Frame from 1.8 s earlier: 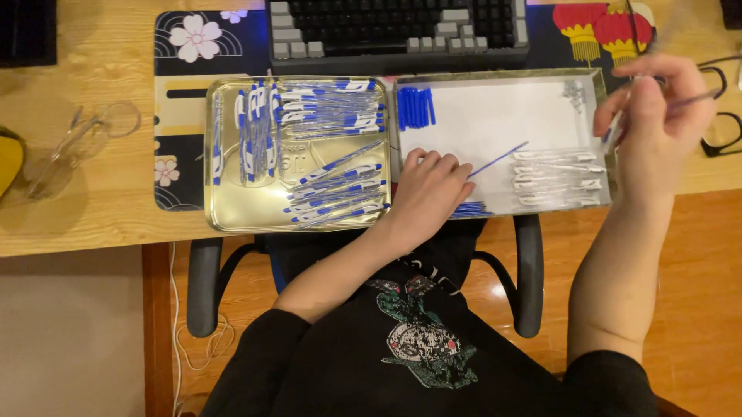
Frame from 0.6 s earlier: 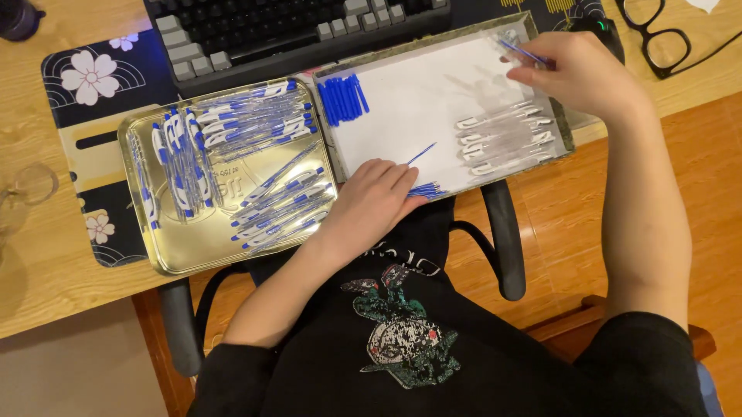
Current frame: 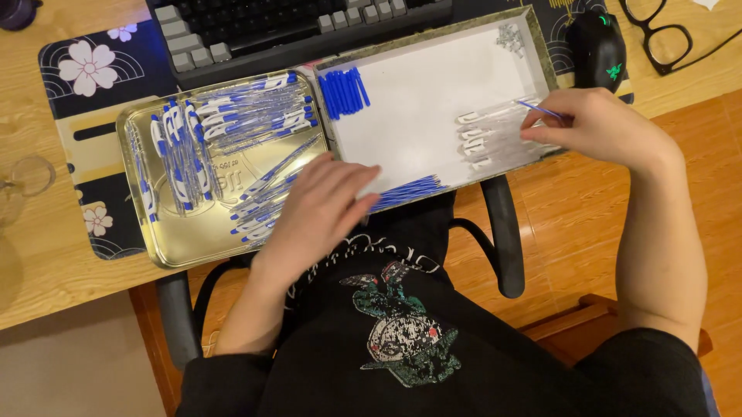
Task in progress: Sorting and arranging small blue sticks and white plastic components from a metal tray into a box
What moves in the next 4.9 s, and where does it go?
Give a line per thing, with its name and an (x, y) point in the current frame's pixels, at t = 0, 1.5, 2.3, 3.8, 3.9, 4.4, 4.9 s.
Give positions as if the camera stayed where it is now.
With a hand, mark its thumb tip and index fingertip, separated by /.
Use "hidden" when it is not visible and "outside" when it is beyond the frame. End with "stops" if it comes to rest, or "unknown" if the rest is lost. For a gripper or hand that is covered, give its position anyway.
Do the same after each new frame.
thin blue pen refill: (541, 111) (445, 181) (393, 234) (442, 208) (483, 205) (379, 92) (369, 103)
clear pen barrel with white clip: (499, 110) (478, 136) (478, 136) (478, 136) (478, 136) hidden hidden
clear pen with white clip: hidden (378, 197) (337, 187) (367, 224) (370, 225) (375, 220) (373, 214)
blue pen plunger: hidden (401, 183) (302, 169) (396, 211) (409, 208) (360, 86) (351, 93)
left hand: (378, 203)/(383, 172) (369, 214)/(374, 191) (349, 189)/(347, 169) (379, 229)/(367, 210) (379, 230)/(375, 218) (377, 227)/(381, 212) (377, 223)/(379, 202)
right hand: (526, 135)/(529, 140) (394, 188)/(386, 193) (358, 214)/(344, 204) (392, 207)/(389, 198) (422, 194)/(413, 191) (375, 96)/(361, 86) (366, 109)/(357, 91)

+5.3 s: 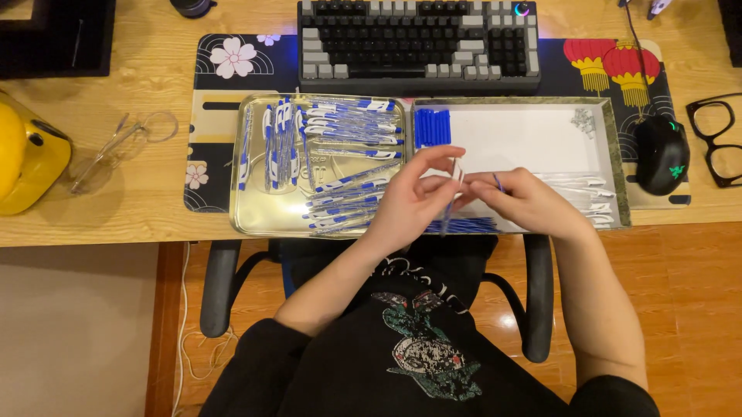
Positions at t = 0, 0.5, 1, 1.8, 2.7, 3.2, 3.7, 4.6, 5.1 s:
thin blue pen refill: (499, 183) (577, 175) (608, 149) (606, 104) (590, 167) (601, 145) (545, 179) (471, 211) (470, 244)
clear pen with white clip: (452, 195) (519, 163) (549, 158) (604, 96) (570, 180) (564, 175) hidden hidden hidden
thin blue pen refill: hidden (481, 178) (469, 169) (465, 221) (469, 216) (461, 217) (461, 217) hidden hidden
clear pen with white clip: hidden hidden hidden hidden hidden (370, 171) (386, 167) (439, 219) (425, 205)
blue pen plunger: hidden hidden hidden hidden hidden hidden hidden (456, 207) (411, 182)
left hand: (455, 185)/(458, 147) (481, 187)/(483, 168) (465, 183)/(469, 171) (471, 229)/(447, 230) (467, 230)/(465, 214) (369, 177)/(366, 165) (393, 182)/(392, 165) (433, 220)/(448, 210) (425, 211)/(425, 195)
right hand: (472, 181)/(454, 171) (520, 169)/(522, 173) (555, 140)/(557, 134) (602, 121)/(616, 139) (585, 186)/(583, 187) (591, 151)/(584, 163) (526, 174)/(510, 174) (448, 216)/(443, 198) (443, 219)/(434, 212)

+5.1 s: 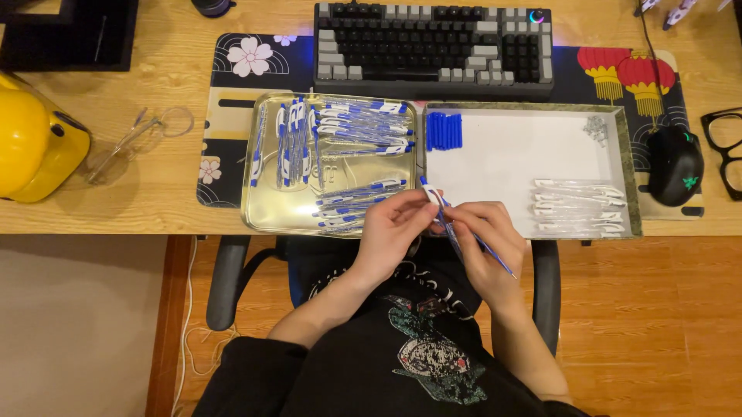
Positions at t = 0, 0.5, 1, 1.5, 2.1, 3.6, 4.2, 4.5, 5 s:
thin blue pen refill: (483, 244) (482, 247) (508, 240) (530, 250) (571, 170) (502, 177) (572, 191) (672, 175) (603, 181)
clear pen with white clip: (438, 205) (430, 203) (444, 227) (450, 238) (448, 226) (480, 210) (540, 171) (634, 147) (577, 147)
blue pen plunger: (424, 182) (412, 191) (442, 216) (482, 235) (492, 182) (464, 128) (464, 128) hidden hidden
left hand: (437, 211)/(437, 195) (433, 207)/(431, 191) (451, 231)/(449, 215) (464, 243)/(462, 225) (445, 220)/(463, 236) (478, 201)/(481, 177) (492, 199)/(500, 189) (475, 200)/(490, 189) (464, 200)/(476, 185)
right hand: (457, 218)/(447, 211) (454, 220)/(444, 213) (475, 228)/(455, 230) (479, 233)/(478, 228) (515, 153)/(503, 164) (479, 173)/(463, 173) (526, 177)/(519, 169) (614, 145)/(602, 149) (549, 151)/(549, 164)

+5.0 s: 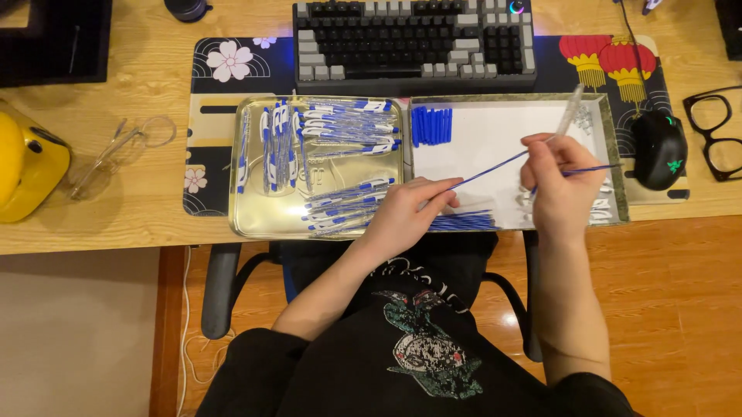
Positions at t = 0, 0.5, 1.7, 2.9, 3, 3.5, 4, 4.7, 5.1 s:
thin blue pen refill: (587, 169) (577, 107) (583, 160) (542, 170) (535, 175) (495, 205) (484, 228) (465, 239) (482, 231)
clear pen with white clip: (560, 137) (576, 94) (563, 163) hidden hidden hidden hidden hidden hidden
thin blue pen refill: (487, 171) (461, 206) (465, 209) (459, 206) hidden hidden hidden hidden hidden
clear pen with white clip: hidden hidden hidden (392, 154) (442, 186) (435, 205) (412, 198) (408, 199) (414, 219)
blue pen plunger: hidden hidden hidden (424, 143) (480, 181) (446, 179) (414, 178) (389, 185) (414, 211)
left hand: (451, 196)/(462, 180) (457, 220)/(445, 209) (453, 233)/(456, 209) (362, 176)/(382, 156) (400, 197)/(420, 182) (433, 213)/(447, 203) (417, 198)/(420, 186) (412, 203)/(403, 188) (434, 230)/(425, 213)
right hand: (532, 142)/(533, 155) (574, 118)/(583, 132) (571, 163)/(571, 160) (514, 151)/(499, 156) (483, 171)/(471, 156) (448, 198)/(439, 190) (461, 212)/(440, 201) (435, 220)/(422, 206) (453, 222)/(429, 224)

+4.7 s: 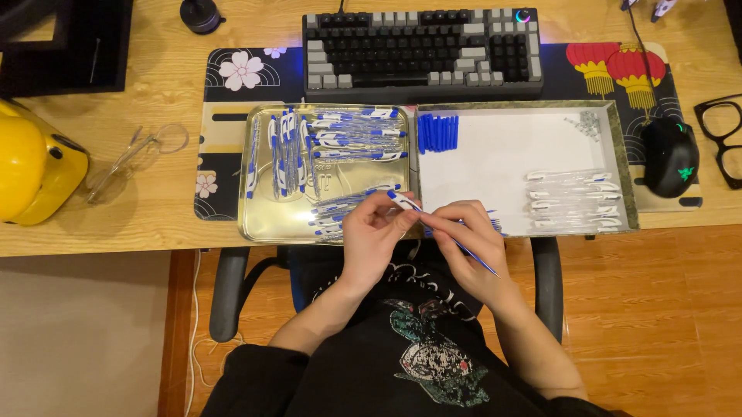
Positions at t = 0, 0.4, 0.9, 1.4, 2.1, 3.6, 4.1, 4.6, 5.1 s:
thin blue pen refill: (466, 249) (483, 241) (502, 239) (506, 124) (451, 154) (547, 170) (578, 143) (629, 104) (616, 102)
clear pen with white clip: (410, 208) (416, 229) (435, 239) (451, 246) (436, 239) (520, 148) (556, 132) (636, 92) (621, 92)
blue pen plunger: (392, 195) (416, 221) (454, 229) (457, 134) (450, 131) (450, 131) hidden hidden hidden
thin blue pen refill: hidden hidden hidden hidden hidden (459, 188) (466, 180) (465, 215) (472, 219)
left hand: (415, 212)/(406, 197) (436, 239)/(428, 223) (454, 250)/(438, 234) (458, 253)/(462, 246) (439, 233)/(448, 211) (428, 218)/(437, 212) (419, 210)/(426, 201) (446, 213)/(436, 209) (474, 246)/(469, 225)
right hand: (436, 230)/(424, 216) (454, 231)/(431, 234) (453, 230)/(450, 221) (468, 138)/(461, 125) (433, 157)/(429, 154) (493, 162)/(485, 161) (522, 151)/(518, 148) (608, 116)/(610, 130) (601, 113)/(606, 117)

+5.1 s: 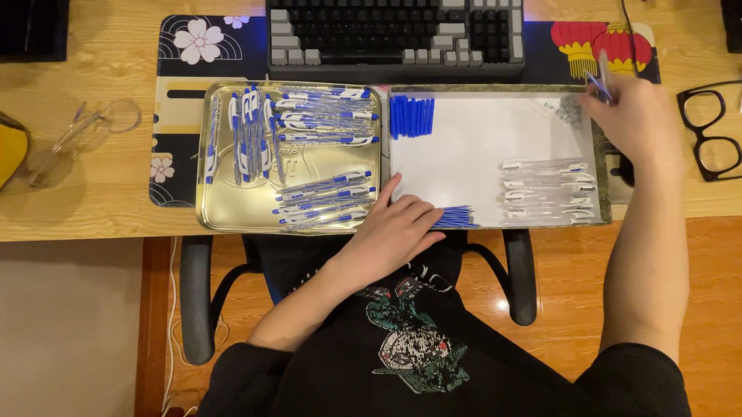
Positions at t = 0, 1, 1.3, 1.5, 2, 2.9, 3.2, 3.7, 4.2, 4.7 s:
thin blue pen refill: (599, 88) (585, 149) (591, 148) (571, 151) (572, 143) (446, 234) (435, 231) (478, 210) (500, 221) (456, 111)
clear pen with white clip: (605, 76) (543, 159) (543, 160) (543, 160) hidden hidden hidden hidden hidden hidden
clear pen with white clip: hidden hidden hidden (343, 171) (338, 174) (397, 180) (393, 188) (411, 206) (423, 228) (429, 233)
blue pen plunger: hidden hidden hidden hidden (366, 172) (396, 163) (379, 169) (412, 198) (452, 216) (429, 115)
left hand: (444, 238)/(440, 215) (381, 206)/(387, 189) (351, 188)/(354, 169) (346, 186)/(342, 166) (340, 182)/(344, 163) (390, 180)/(394, 165) (391, 185)/(389, 167) (414, 211)/(411, 196) (435, 237)/(427, 219) (432, 241)/(437, 227)
right hand: (584, 99)/(589, 103) (566, 164)/(564, 164) (573, 160)/(571, 172) (558, 161)/(556, 167) (560, 151)/(560, 159) (424, 215)/(407, 196) (416, 208)/(404, 190) (450, 204)/(423, 208) (450, 212)/(446, 206) (433, 123)/(425, 107)

